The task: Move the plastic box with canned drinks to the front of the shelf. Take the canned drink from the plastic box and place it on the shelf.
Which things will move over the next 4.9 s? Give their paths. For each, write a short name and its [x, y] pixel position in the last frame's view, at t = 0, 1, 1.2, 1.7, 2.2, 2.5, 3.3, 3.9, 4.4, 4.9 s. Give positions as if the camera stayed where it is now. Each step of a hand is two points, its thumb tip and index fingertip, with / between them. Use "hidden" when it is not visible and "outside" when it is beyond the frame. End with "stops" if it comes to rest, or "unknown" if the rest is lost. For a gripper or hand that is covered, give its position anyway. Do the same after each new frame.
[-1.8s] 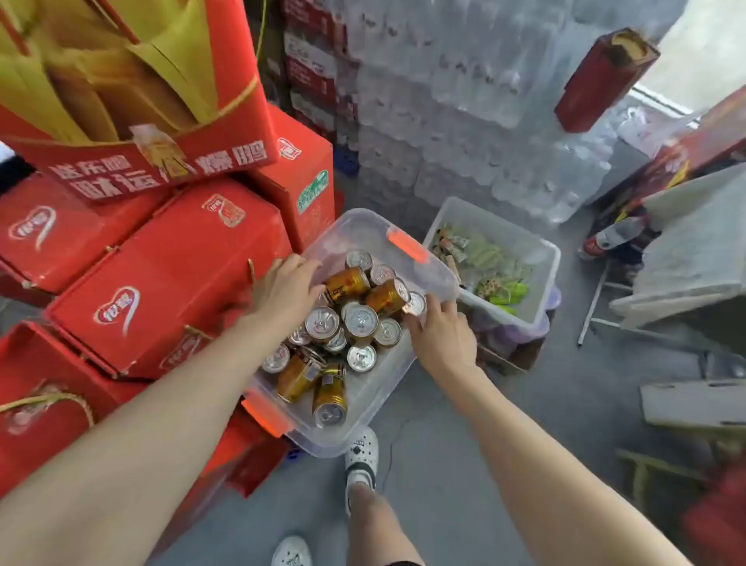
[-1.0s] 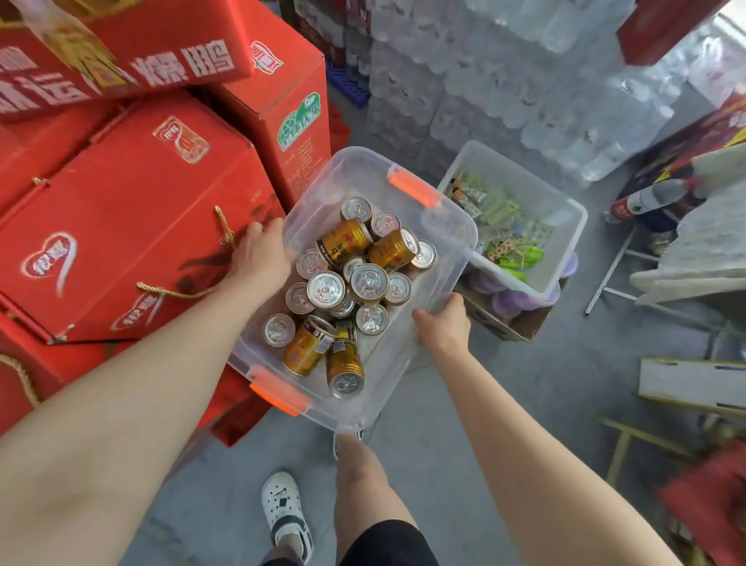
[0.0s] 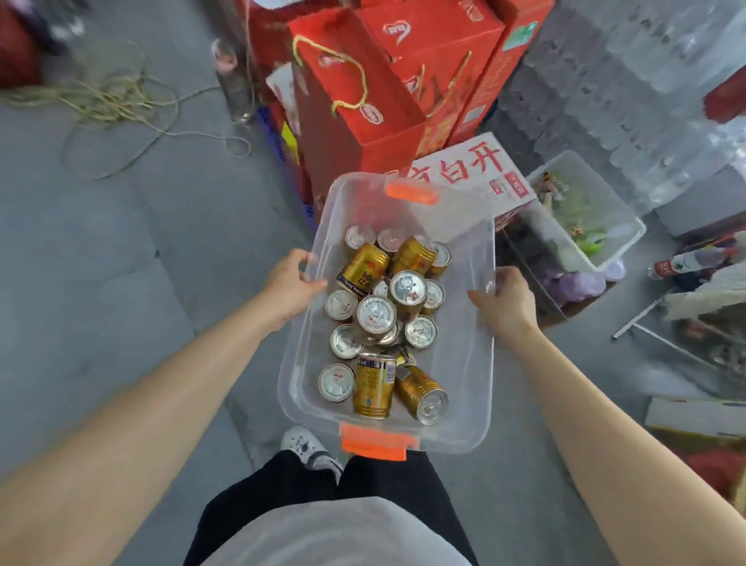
clear plastic box with orange latches: [390, 315] outside outside outside outside outside outside outside outside outside
gold drink can: [375, 316] outside outside outside outside outside outside outside outside outside
gold drink can: [408, 292] outside outside outside outside outside outside outside outside outside
gold drink can: [374, 385] outside outside outside outside outside outside outside outside outside
gold drink can: [364, 268] outside outside outside outside outside outside outside outside outside
gold drink can: [414, 257] outside outside outside outside outside outside outside outside outside
gold drink can: [390, 242] outside outside outside outside outside outside outside outside outside
left hand: [324, 279]/[318, 261] outside outside outside outside outside outside outside outside outside
right hand: [472, 290]/[490, 276] outside outside outside outside outside outside outside outside outside

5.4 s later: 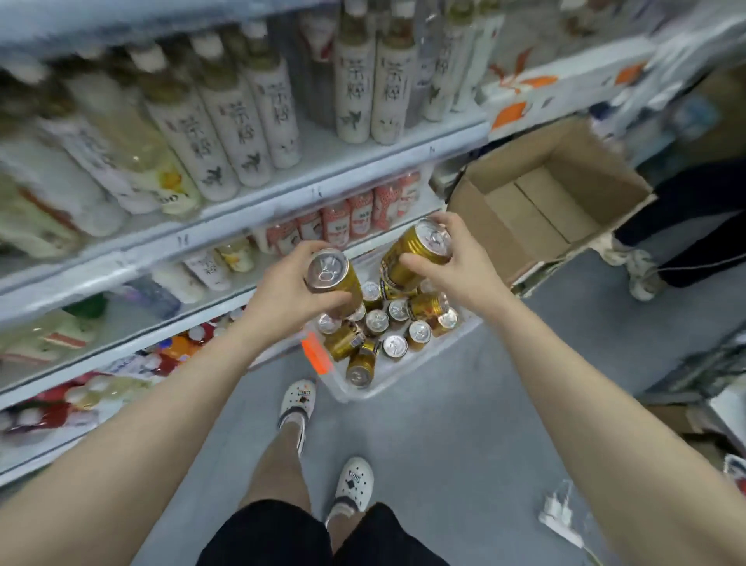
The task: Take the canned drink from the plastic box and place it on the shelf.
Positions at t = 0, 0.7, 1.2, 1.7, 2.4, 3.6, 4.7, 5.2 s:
gold drink can: [333, 281] outside hidden hidden hidden outside outside outside
gold drink can: [417, 253] outside hidden hidden outside outside stops

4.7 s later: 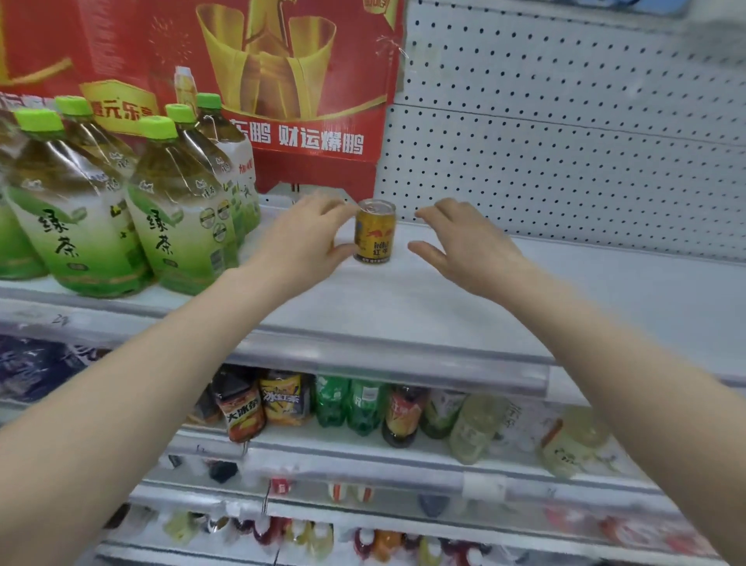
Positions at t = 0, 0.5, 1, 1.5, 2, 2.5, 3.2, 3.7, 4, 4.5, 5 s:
gold drink can: outside outside outside outside outside outside outside [384, 553] [281, 410] [287, 277] [295, 269]
gold drink can: outside outside outside outside outside outside outside outside [452, 388] [380, 266] [364, 268]
left hand: [354, 245]/[352, 205] [533, 507]/[543, 465] outside outside outside outside outside [424, 555]/[383, 447] [309, 393]/[278, 321] [311, 265]/[287, 219] [321, 261]/[304, 220]
right hand: [413, 240]/[420, 211] [626, 558]/[637, 501] outside outside outside outside outside [550, 534]/[564, 456] [442, 367]/[457, 307] [383, 262]/[367, 226] [357, 253]/[340, 236]

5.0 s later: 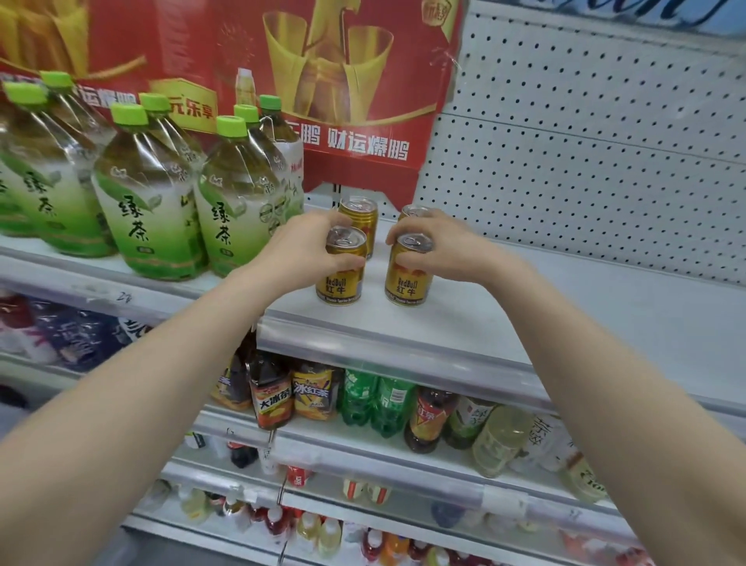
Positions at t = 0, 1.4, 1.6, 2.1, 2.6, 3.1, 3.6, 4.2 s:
gold drink can: [409, 268] [396, 245] stops
left hand: [367, 259]/[352, 219] outside/[606, 536] outside outside outside outside outside outside/[568, 563]
right hand: [401, 254]/[385, 236] outside outside outside outside outside outside outside

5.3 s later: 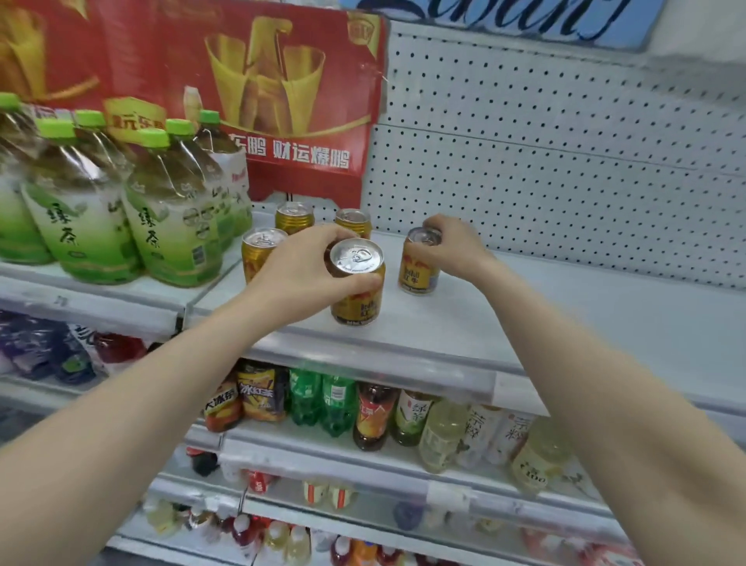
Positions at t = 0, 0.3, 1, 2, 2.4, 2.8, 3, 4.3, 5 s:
gold drink can: [421, 259] [408, 245] [411, 235] stops
gold drink can: [356, 281] [365, 267] [402, 282] [399, 270] stops
left hand: [382, 275]/[362, 236] [392, 260]/[370, 226] [410, 248]/[397, 225] [377, 292]/[384, 254] [540, 479]/[553, 439] outside outside outside outside/[563, 547]
right hand: [412, 243]/[423, 239] [406, 230]/[410, 234] [433, 241]/[422, 227] [437, 295]/[451, 252] [659, 554]/[678, 501] outside outside outside outside

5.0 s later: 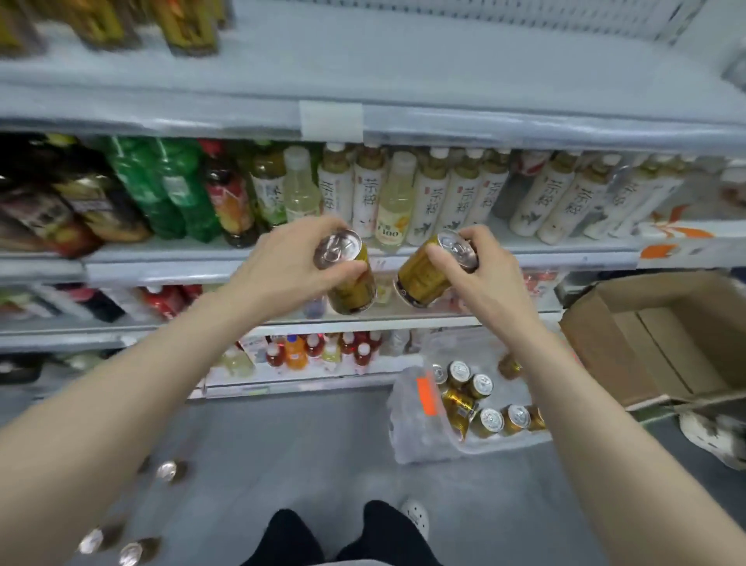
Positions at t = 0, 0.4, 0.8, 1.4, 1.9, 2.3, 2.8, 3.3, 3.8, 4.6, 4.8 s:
gold drink can: [345, 271] [123, 141] outside outside outside outside outside outside hidden hidden hidden
gold drink can: [435, 270] [290, 108] [279, 4] [297, 8] outside outside outside outside hidden hidden hidden
left hand: [367, 262]/[352, 231] [149, 111]/[142, 68] outside outside outside outside outside [265, 49]/outside [456, 302]/[465, 274] [460, 383]/[468, 363] [456, 381]/[466, 357]
right hand: [432, 247]/[449, 247] [238, 59]/[291, 43] outside outside outside outside outside [353, 62]/[359, 12] [531, 318]/[537, 290] [489, 391]/[489, 363] [479, 395]/[477, 367]

